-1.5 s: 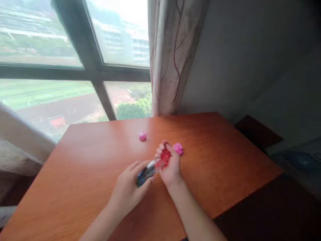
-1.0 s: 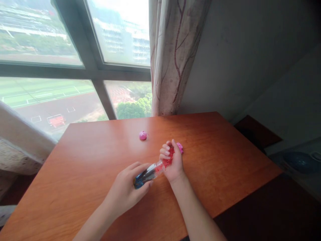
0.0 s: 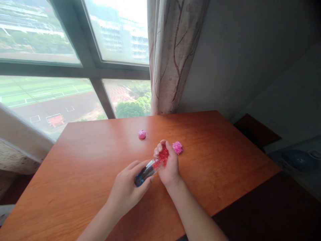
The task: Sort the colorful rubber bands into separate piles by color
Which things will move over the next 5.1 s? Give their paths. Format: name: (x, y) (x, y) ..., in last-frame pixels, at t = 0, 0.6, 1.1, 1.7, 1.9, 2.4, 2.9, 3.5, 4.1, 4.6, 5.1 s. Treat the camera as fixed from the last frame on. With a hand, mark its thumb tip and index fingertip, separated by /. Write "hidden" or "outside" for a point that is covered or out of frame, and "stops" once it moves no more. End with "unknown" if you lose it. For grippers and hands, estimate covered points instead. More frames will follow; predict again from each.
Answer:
bunch of red rubber bands: (164, 155) (160, 160) (159, 162) (159, 164) (161, 162) (163, 162) (160, 164) (160, 160) (156, 165) (159, 160) (160, 167)
right hand: (167, 142)/(163, 145) (161, 150)/(163, 143) (158, 154)/(159, 147) (157, 155)/(161, 154) (162, 152)/(164, 153) (167, 141)/(162, 147) (163, 141)/(159, 146) (162, 148)/(162, 143) (155, 154)/(159, 152) (165, 146)/(162, 148) (167, 140)/(163, 147)

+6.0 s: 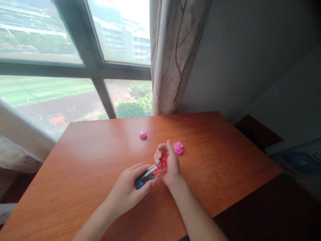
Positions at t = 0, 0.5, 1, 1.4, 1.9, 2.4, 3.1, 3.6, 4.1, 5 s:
clear plastic bottle of rubber bands: (147, 176) (147, 178) (148, 179) (149, 180) (148, 174) (144, 172) (143, 170) (144, 169) (143, 173) (144, 167)
bunch of red rubber bands: (162, 165) (163, 166) (162, 168) (162, 168) (161, 162) (155, 163) (154, 161) (155, 160) (153, 164) (152, 163)
left hand: (153, 179)/(156, 172) (153, 182)/(156, 173) (151, 183)/(156, 171) (152, 183)/(157, 170) (155, 176)/(155, 172) (152, 173)/(153, 166) (149, 173)/(149, 164) (149, 173)/(151, 163) (147, 176)/(149, 163) (146, 171)/(148, 159)
right hand: (170, 140)/(161, 149) (169, 139)/(162, 150) (173, 140)/(161, 151) (171, 140)/(159, 152) (167, 145)/(163, 140) (158, 153)/(158, 142) (157, 153)/(157, 144) (163, 149)/(163, 135) (155, 161)/(151, 145) (159, 158)/(157, 160)

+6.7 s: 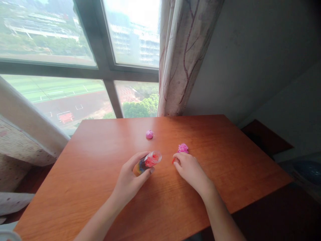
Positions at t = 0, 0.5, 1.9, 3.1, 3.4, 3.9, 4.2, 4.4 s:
bunch of red rubber bands: (151, 161) (154, 160) (156, 165) (155, 167) (153, 168) (154, 163) stops
left hand: (152, 167)/(151, 155) (155, 169)/(155, 157) (155, 172)/(158, 159) (156, 173)/(160, 162) (155, 172)/(161, 161) (154, 170)/(156, 159) stops
right hand: (178, 162)/(174, 163) (171, 159)/(169, 161) (162, 160)/(157, 159) (172, 174)/(161, 175) (170, 176)/(158, 179) (183, 151)/(175, 151) (183, 144)/(183, 140) (177, 149)/(180, 141)

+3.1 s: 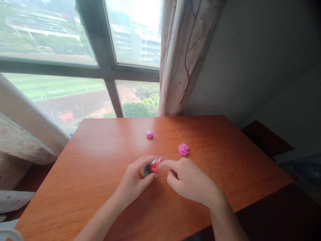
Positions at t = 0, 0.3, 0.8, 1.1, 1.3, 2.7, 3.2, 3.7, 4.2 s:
bunch of pink rubber bands: (184, 150) (184, 150) (184, 150) (184, 150) (184, 149) (204, 144) (202, 147) (201, 151) (196, 140)
left hand: (156, 173)/(160, 162) (155, 172)/(161, 161) (154, 170)/(156, 159) (155, 169)/(155, 157) (155, 169)/(155, 157) (155, 168)/(156, 156) (157, 170)/(158, 159) (156, 170)/(157, 159) (159, 168)/(161, 157)
right hand: (172, 173)/(161, 175) (170, 176)/(159, 179) (183, 151)/(176, 151) (183, 144)/(184, 140) (177, 149)/(180, 141) (188, 140)/(193, 149) (181, 152)/(184, 159) (195, 139)/(193, 149) (182, 134)/(182, 140)

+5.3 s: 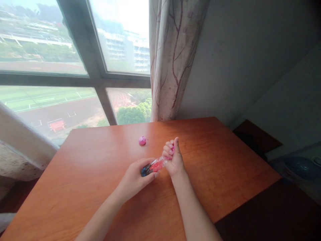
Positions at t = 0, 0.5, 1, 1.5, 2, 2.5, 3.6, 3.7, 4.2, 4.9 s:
bunch of pink rubber bands: (172, 149) (170, 151) (166, 152) (167, 154) (164, 158) (163, 161) stops
right hand: (176, 137)/(173, 145) (171, 138)/(171, 143) (167, 139)/(165, 142) (168, 144)/(166, 141) (164, 151)/(165, 143) (159, 155)/(161, 150) (162, 152)/(164, 145) (160, 151)/(164, 145) (163, 151)/(165, 150) (164, 145)/(161, 147)

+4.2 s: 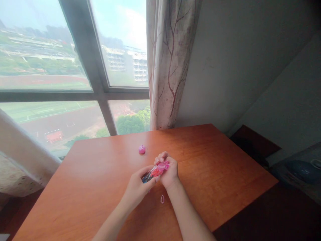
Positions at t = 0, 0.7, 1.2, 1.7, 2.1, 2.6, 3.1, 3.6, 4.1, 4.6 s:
clear plastic bottle of rubber bands: (152, 173) (151, 175) (151, 174) (153, 176) (153, 178) (152, 175) (153, 180) (155, 180) (153, 177) (152, 175)
bunch of red rubber bands: (156, 172) (155, 175) (154, 172) (156, 176) (156, 178) (156, 174) (157, 179) (159, 179) (157, 175) (156, 173)
left hand: (159, 177)/(159, 171) (155, 180)/(157, 176) (153, 178)/(154, 169) (157, 180)/(159, 176) (155, 184)/(159, 178) (157, 178)/(159, 172) (158, 184)/(162, 175) (159, 184)/(163, 179) (158, 180)/(161, 174) (159, 177)/(159, 169)
right hand: (162, 160)/(164, 158) (164, 153)/(160, 155) (166, 156)/(162, 157) (171, 150)/(170, 153) (169, 149)/(167, 151) (168, 154)/(166, 155) (173, 150)/(171, 152) (174, 149)/(171, 153) (170, 151)/(166, 153) (164, 160)/(166, 150)

